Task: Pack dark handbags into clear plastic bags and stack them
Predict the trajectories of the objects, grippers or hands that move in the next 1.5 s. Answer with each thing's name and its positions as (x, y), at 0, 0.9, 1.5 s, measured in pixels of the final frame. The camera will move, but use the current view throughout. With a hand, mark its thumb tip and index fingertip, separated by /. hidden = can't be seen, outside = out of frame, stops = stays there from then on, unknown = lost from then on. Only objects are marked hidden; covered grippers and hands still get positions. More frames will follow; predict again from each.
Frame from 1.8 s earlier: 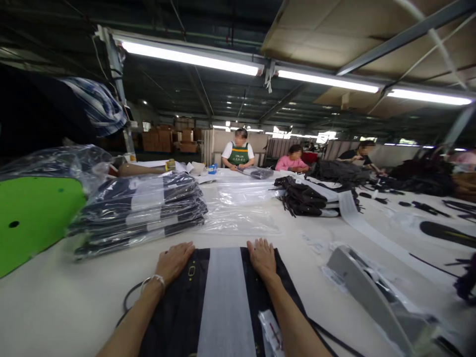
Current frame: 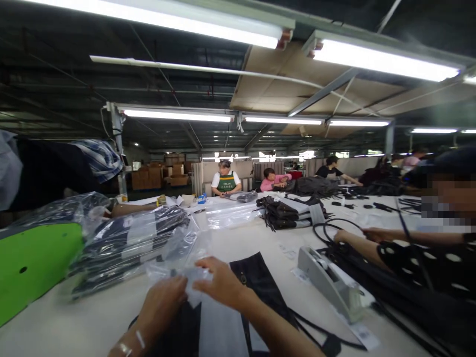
clear plastic bag: (182, 263) (161, 330) (194, 349)
left hand: (179, 292)/(186, 291) (171, 322)/(170, 345) outside/(92, 339)
right hand: (198, 278)/(196, 264) (181, 338)/(188, 345) (219, 246)/(225, 253)

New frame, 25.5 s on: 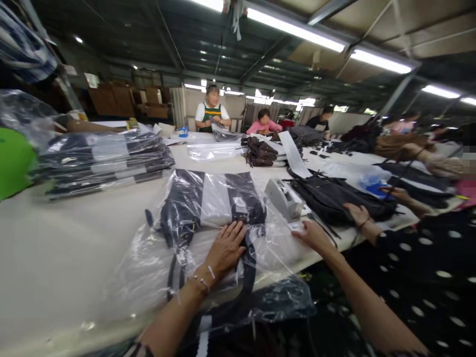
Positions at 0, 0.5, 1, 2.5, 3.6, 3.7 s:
small white sticker label: (297, 227) (298, 224) (296, 227) (197, 259) (200, 267) (202, 267)
left hand: (245, 246)/(249, 228) (241, 244)/(248, 228) (242, 245)/(248, 228) (205, 260)/(205, 253) (208, 266)/(210, 272) (207, 267)/(211, 261)
right hand: (297, 231)/(303, 224) (293, 229)/(302, 225) (299, 227)/(306, 231) (215, 251)/(214, 243) (211, 260)/(211, 261) (213, 255)/(213, 256)

